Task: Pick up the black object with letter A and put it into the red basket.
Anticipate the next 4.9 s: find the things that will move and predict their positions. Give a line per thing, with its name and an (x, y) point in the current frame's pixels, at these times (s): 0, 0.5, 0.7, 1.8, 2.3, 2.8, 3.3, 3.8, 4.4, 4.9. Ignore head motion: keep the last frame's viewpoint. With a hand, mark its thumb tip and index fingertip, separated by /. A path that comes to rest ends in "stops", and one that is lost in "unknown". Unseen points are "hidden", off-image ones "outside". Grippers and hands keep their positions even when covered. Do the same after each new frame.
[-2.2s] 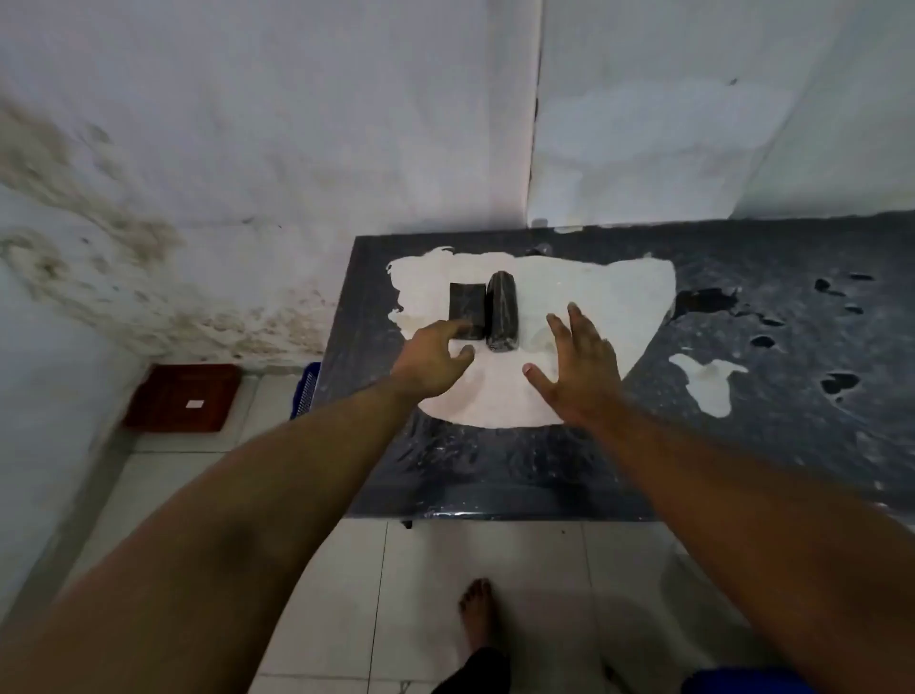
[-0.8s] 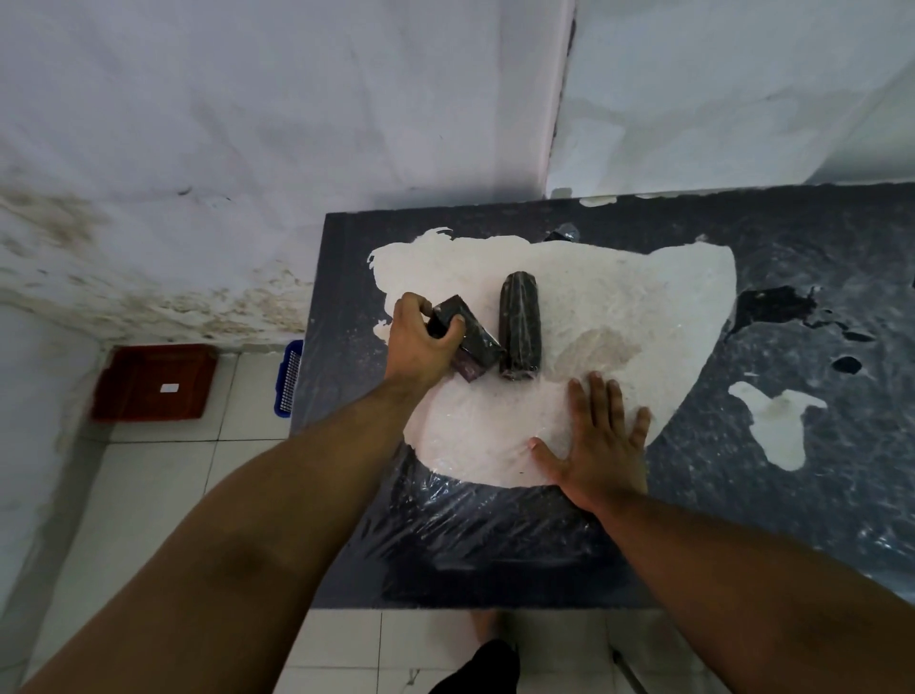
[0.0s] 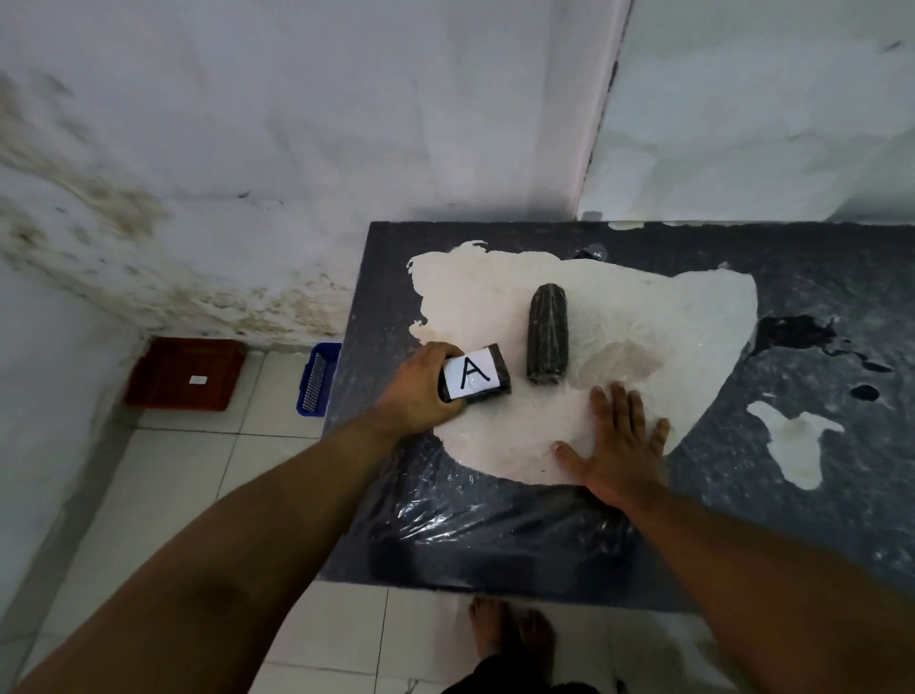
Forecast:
black block with letter A: (473, 373) (349, 428) (250, 462) outside outside (75, 337) (190, 364) (205, 360) (194, 358) (197, 358)
left hand: (465, 401)/(458, 359) (336, 466)/(325, 411) (238, 500)/(219, 448) outside outside (51, 349)/(53, 325) (174, 372)/(177, 355) (188, 364)/(190, 352) (175, 368)/(173, 349) (104, 335)/(112, 319)
right hand: (561, 443)/(604, 386) (424, 516)/(424, 431) (331, 501)/(330, 428) (21, 389)/(51, 370) (11, 338)/(30, 311) (83, 348)/(104, 323) (184, 383)/(208, 359) (191, 399)/(218, 363) (183, 396)/(214, 361) (120, 349)/(143, 318)

